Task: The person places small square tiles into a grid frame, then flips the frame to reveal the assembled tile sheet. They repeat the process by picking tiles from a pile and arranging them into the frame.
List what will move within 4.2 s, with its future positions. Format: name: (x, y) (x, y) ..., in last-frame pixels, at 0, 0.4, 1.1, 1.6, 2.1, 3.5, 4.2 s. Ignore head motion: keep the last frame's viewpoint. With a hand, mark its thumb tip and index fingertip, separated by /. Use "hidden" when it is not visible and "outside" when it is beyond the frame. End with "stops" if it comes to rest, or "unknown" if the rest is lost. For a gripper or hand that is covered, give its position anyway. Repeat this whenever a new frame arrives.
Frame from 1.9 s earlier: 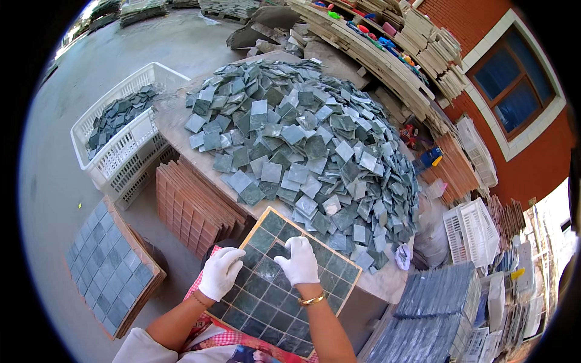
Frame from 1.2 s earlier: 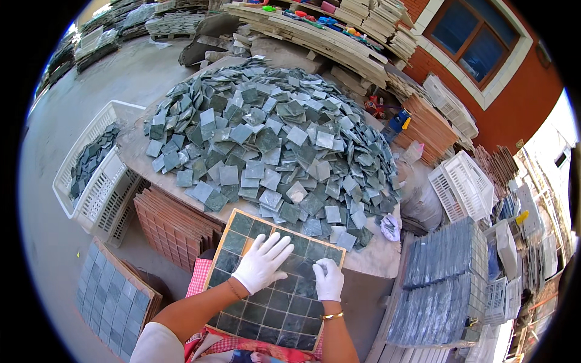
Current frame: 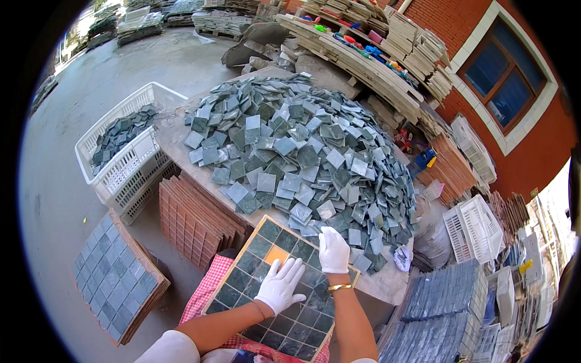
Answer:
small green square tile: (323, 234) (276, 256) hidden hidden hidden hidden hidden
left hand: (304, 297)/(301, 268) (272, 325)/(278, 306) (295, 265)/(299, 237) (264, 343)/(280, 321) (220, 264)/(220, 243) (239, 269)/(239, 246) (218, 293)/(215, 273)
right hand: (320, 235)/(323, 228) (275, 267)/(278, 256) (329, 284)/(345, 270) (336, 248)/(365, 230) (207, 318)/(213, 284) (252, 269)/(277, 247) (279, 286)/(290, 277)

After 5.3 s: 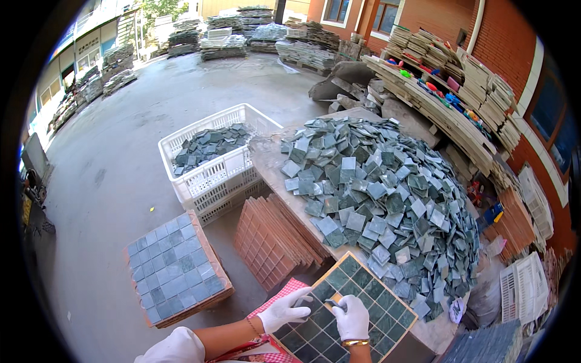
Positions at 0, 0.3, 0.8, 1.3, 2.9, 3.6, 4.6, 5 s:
small green square tile: (330, 302) (275, 287) hidden hidden hidden hidden hidden hidden
small green square tile: (345, 313) (349, 307) (372, 265) hidden hidden hidden hidden hidden
small green square tile: hidden hidden hidden hidden (291, 293) (335, 308) stops
small dark green square tile: hidden hidden hidden (387, 253) (346, 301) (368, 340) (356, 325) (347, 315)
left hand: (309, 309)/(311, 292) (274, 269)/(281, 268) (263, 225)/(270, 222) (235, 271)/(237, 276) (281, 298)/(291, 299) (326, 312)/(329, 291) (324, 311)/(341, 308) (322, 336)/(340, 313)
right hand: (330, 311)/(338, 304) (338, 311)/(346, 299) (367, 267)/(379, 260) (387, 255)/(391, 250) (354, 299)/(354, 295) (360, 340)/(361, 337) (343, 333)/(362, 319) (341, 324)/(353, 310)

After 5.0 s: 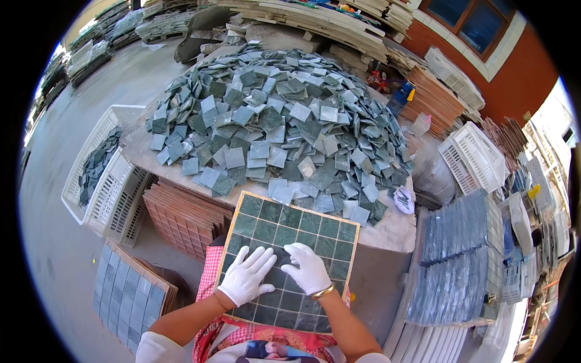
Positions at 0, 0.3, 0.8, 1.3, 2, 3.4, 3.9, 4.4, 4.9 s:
small green square tile: hidden hidden hidden hidden hidden hidden (322, 176) (312, 254) (317, 264)
left hand: (272, 288)/(273, 257) (279, 265)/(278, 232) (305, 328)/(321, 306) (238, 250)/(230, 222) (260, 277)/(253, 247) (92, 175)/(102, 170) (166, 273)/(173, 271) (173, 262)/(179, 259) (241, 283)/(240, 266)
right hand: (283, 267)/(287, 247) (328, 263)/(334, 252) (324, 262)/(327, 251) (345, 273)/(350, 261) (334, 266)/(336, 256) (313, 258)/(312, 245) (315, 186)/(328, 169) (306, 264)/(311, 241) (302, 269)/(312, 248)

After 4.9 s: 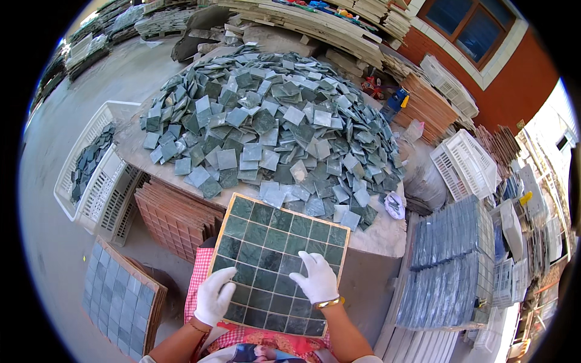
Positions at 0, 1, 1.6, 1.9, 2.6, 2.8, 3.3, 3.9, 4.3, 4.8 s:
left hand: (231, 285)/(231, 269) (264, 330)/(267, 323) (163, 284)/(169, 278) (211, 283)/(213, 271) (229, 244)/(218, 217) (226, 287)/(209, 258) (215, 292)/(198, 267) (199, 230)/(190, 208) (201, 236)/(190, 212) (185, 244)/(180, 221)
right hand: (292, 273)/(303, 253) (257, 319)/(249, 299) (312, 273)/(326, 248) (298, 335)/(297, 314) (336, 295)/(344, 281) (303, 257)/(330, 238) (236, 243)/(247, 213) (353, 305)/(360, 298) (354, 324)/(353, 320) (342, 332)/(344, 335)

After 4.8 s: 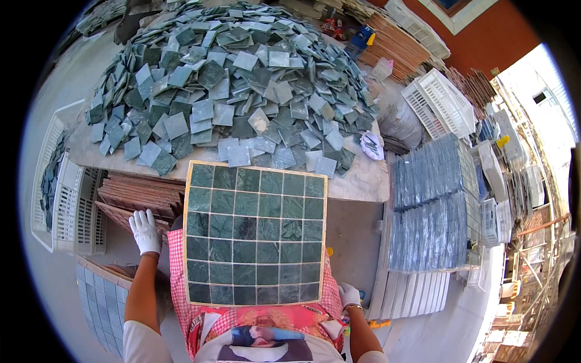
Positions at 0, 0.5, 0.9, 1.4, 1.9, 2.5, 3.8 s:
yellow grid frame: (256, 236) (256, 236) (256, 236) (256, 236) hidden hidden (252, 248)
terracotta-orange grid tray: (132, 220) (126, 232) (87, 221) (219, 254) (253, 246) (253, 235) (264, 320)
left hand: (158, 232)/(146, 209) (115, 231)/(116, 230) (45, 269)/(41, 258) (146, 309)/(117, 282) (183, 268)/(178, 261) (189, 235)/(195, 228) (184, 242)/(189, 227)
right hand: (337, 285)/(340, 288) (359, 270)/(361, 267) (236, 275)/(206, 265) (283, 284)/(259, 262) (318, 244)/(308, 245) (314, 234)/(306, 227) (318, 238)/(317, 221)

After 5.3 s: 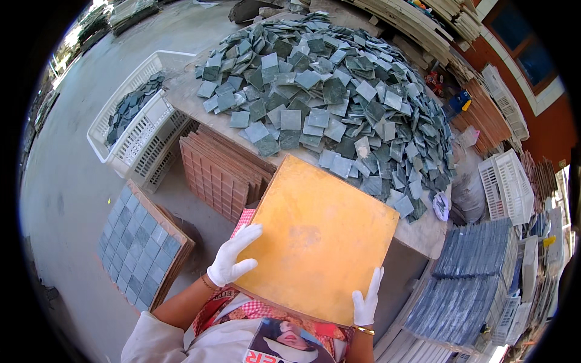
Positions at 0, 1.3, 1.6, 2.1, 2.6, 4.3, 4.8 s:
yellow grid frame: (316, 240) (376, 115) stops
terracotta-orange grid tray: (286, 311) (316, 244) stops
left hand: (258, 264)/(259, 232) (326, 101)/(320, 95) (324, 206)/(335, 180) (303, 256)/(314, 222) (306, 194)/(310, 162) (292, 230)/(292, 195) (310, 199)/(307, 166)
right hand: (353, 292)/(378, 269) (415, 162)/(427, 159) (331, 212)/(343, 187) (306, 255)/(325, 219) (354, 219)/(381, 198) (322, 253)/(349, 228) (321, 212)/(352, 190)

